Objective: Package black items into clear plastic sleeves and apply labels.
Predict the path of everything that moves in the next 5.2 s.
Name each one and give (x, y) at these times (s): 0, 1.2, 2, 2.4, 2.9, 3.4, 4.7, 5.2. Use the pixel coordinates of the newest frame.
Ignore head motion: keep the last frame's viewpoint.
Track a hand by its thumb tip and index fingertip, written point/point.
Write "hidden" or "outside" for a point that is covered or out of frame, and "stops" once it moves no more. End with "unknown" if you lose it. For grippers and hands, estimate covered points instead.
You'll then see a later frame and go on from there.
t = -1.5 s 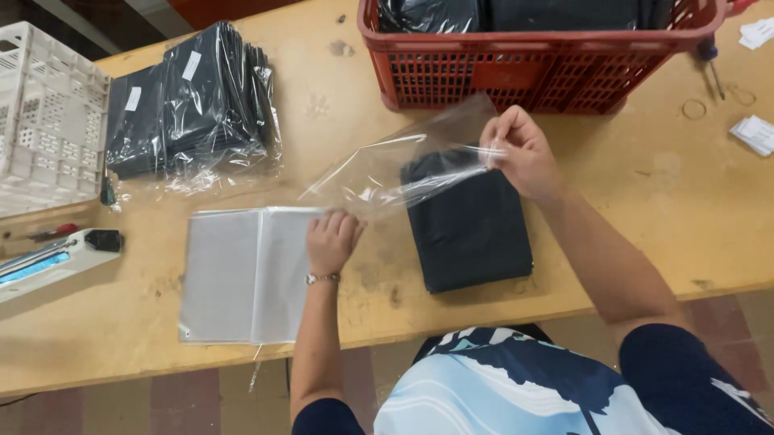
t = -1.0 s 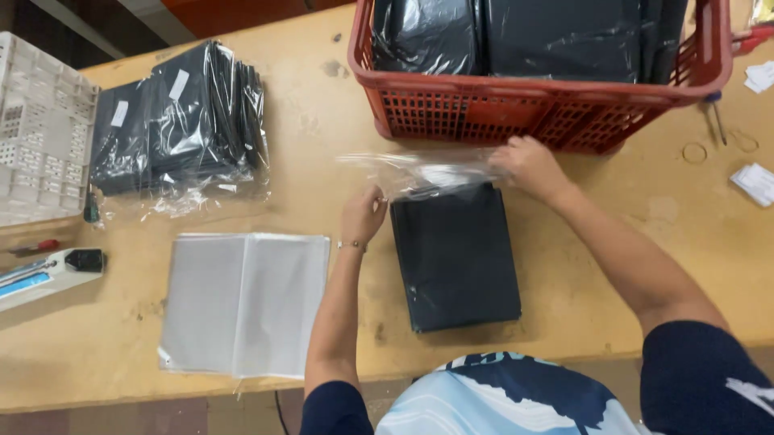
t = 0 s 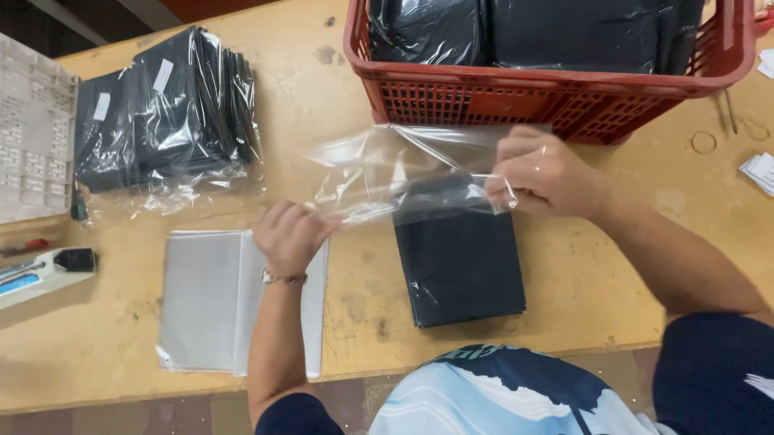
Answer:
clear plastic sleeve: (411, 173) (435, 159) (437, 185) (440, 184) (441, 179) (447, 196) (448, 210) (448, 209)
stack of folded black bags: (460, 251) (460, 251) (467, 277) (468, 272) (468, 271) (461, 269) (466, 287) (465, 282)
left hand: (346, 216)/(314, 231) (394, 200)/(390, 207) (401, 237)/(404, 245) (396, 234)/(398, 244) (417, 231)/(396, 239) (403, 254)/(398, 256) (406, 256)/(396, 259) (403, 277)/(401, 272)
right hand: (484, 201)/(490, 198) (483, 176)/(486, 173) (481, 205)/(483, 211) (517, 199)/(507, 213) (493, 216)/(511, 212) (511, 200)/(512, 221) (495, 242)/(488, 239) (508, 245)/(495, 247)

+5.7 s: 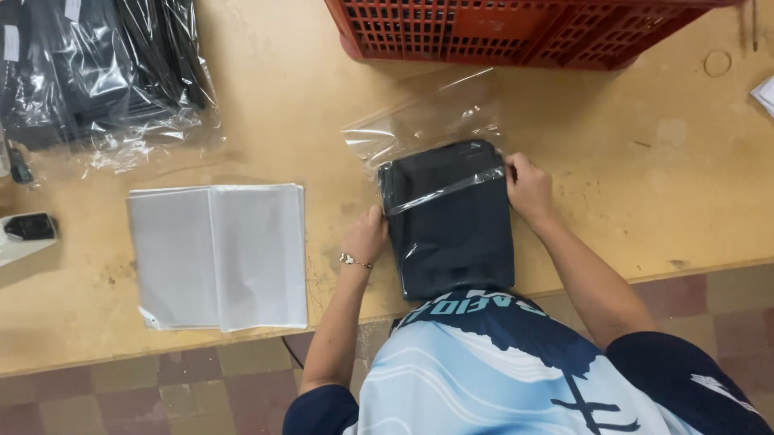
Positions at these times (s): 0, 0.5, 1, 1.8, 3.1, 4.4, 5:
clear plastic sleeve: (433, 147) (441, 217) (462, 227) (427, 203) (469, 184) (432, 194) (437, 188)
stack of folded black bags: (447, 221) (443, 222) (465, 218) (407, 180) (416, 176) (416, 176) (425, 179)
small white label: hidden hidden hidden hidden outside (400, 154) (407, 161)
left hand: (383, 220)/(379, 220) (401, 301)/(397, 300) (350, 257)/(354, 267) (409, 306)/(399, 327) (523, 271)/(515, 280) (490, 284)/(493, 282) (440, 256)/(421, 253)
right hand: (505, 166)/(507, 164) (517, 259)/(522, 256) (569, 197)/(587, 215) (531, 148)/(535, 147) outside (450, 186)/(455, 142) (483, 160)/(491, 135)

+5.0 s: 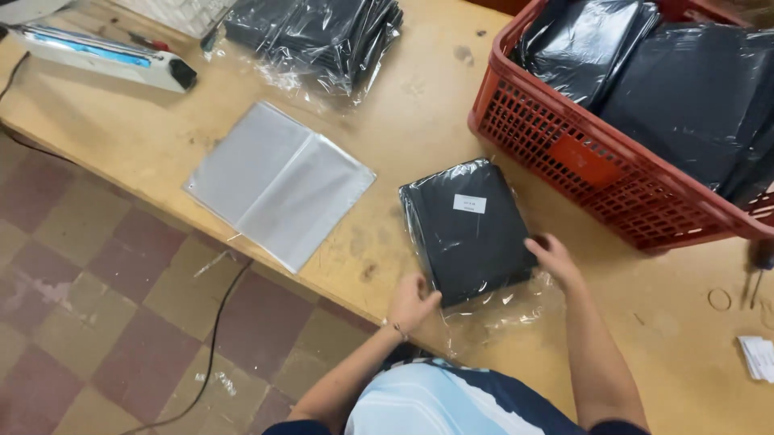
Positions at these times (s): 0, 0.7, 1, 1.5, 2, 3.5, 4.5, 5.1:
clear plastic sleeve: (472, 244) (420, 196) (417, 106) (421, 77) stops
stack of folded black bags: (467, 232) (420, 187) (420, 99) (425, 72) stops
small white label: (469, 204) (424, 147) (430, 63) hidden hidden (400, 31) stops
left hand: (439, 294)/(425, 284) (386, 210)/(383, 205) (379, 121)/(376, 114) (322, 138)/(322, 129) (211, 191)/(180, 186) (190, 181)/(192, 179) (191, 185)/(182, 177) (195, 184)/(180, 181)
right hand: (520, 243)/(533, 236) (444, 203)/(448, 203) (439, 119)/(447, 115) (396, 124)/(401, 109) (299, 198)/(305, 171) (210, 180)/(196, 167) (205, 184)/(202, 178) (196, 182)/(197, 182)

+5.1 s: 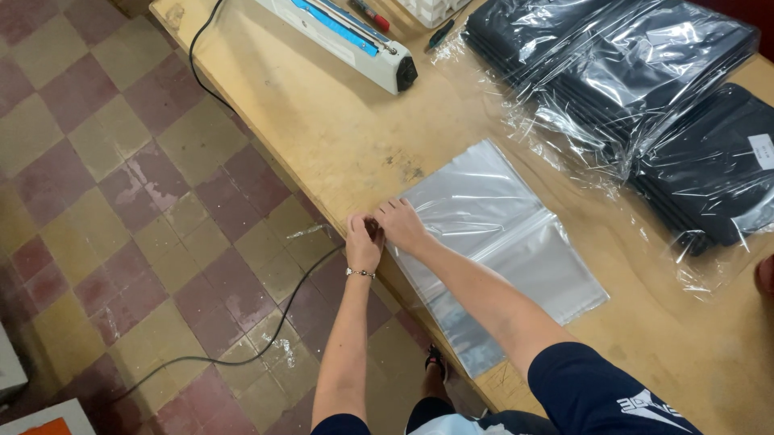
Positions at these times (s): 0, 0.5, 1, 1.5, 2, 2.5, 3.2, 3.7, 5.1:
clear plastic sleeve: (496, 251) (491, 252) (484, 247) (484, 246) (485, 245) (478, 233) (590, 305) (575, 280) hidden
left hand: (383, 227)/(370, 219) (382, 231)/(365, 223) (384, 219)/(371, 216) (382, 218)/(380, 218) (381, 219)/(380, 217) (443, 261)/(408, 232) (517, 285)/(528, 299) (491, 244)/(485, 250) outside
right hand: (379, 219)/(380, 219) (377, 219)/(378, 222) (387, 216)/(385, 215) (388, 217)/(387, 216) (390, 216)/(392, 216) (415, 216)/(419, 213) (621, 329)/(611, 279) (632, 372)/(632, 369) outside

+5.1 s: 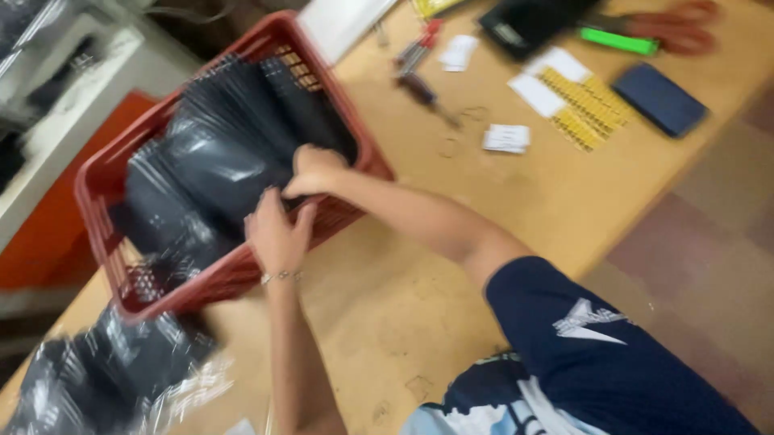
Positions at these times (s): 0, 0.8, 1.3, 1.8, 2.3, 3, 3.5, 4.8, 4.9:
loose stack of folded black bags: (230, 151) (205, 119) (381, 332) (443, 308) (457, 262) stops
left hand: (313, 207)/(277, 189) (219, 161)/(173, 157) (434, 389)/(434, 388) (492, 338)/(495, 330) (509, 291)/(510, 276) (494, 331)/(476, 328) (481, 341)/(470, 334) (453, 341)/(453, 338) (451, 343)/(448, 338)
right hand: (285, 195)/(307, 171) (271, 102)/(262, 133) (379, 224)/(355, 252) (496, 232)/(492, 221) (688, 158)/(694, 127) (678, 135)/(731, 89) (698, 147)/(698, 122) (496, 266)/(498, 252) (483, 264)/(485, 254)

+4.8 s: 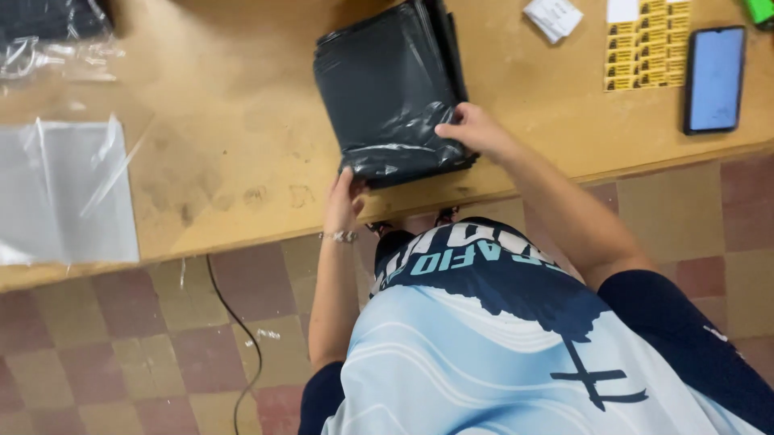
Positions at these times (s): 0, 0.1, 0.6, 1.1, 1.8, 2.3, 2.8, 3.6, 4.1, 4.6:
loose stack of folded black bags: (397, 97) (397, 97) (397, 97) (397, 97) (397, 97) (397, 97) (397, 97) (406, 111) (406, 106) (407, 77)
folded black bag: (387, 92) (380, 94) (264, 131) (272, 136) (272, 122) hidden hidden hidden hidden hidden
folded black bag: hidden hidden (359, 106) (359, 106) (385, 107) (305, 125) (288, 132) (273, 125) stops
left hand: (350, 167)/(353, 169) (346, 163)/(346, 158) (251, 203)/(249, 208) (302, 166)/(277, 150) (369, 177)/(346, 161) (298, 174)/(295, 166) (274, 179)/(270, 182) (383, 185)/(379, 166) (377, 183)/(376, 168) (400, 158)/(406, 142)
right hand: (435, 128)/(447, 121) (425, 115)/(434, 113) (287, 75)/(283, 47) (413, 124)/(422, 102) (413, 72)/(434, 68) unknown

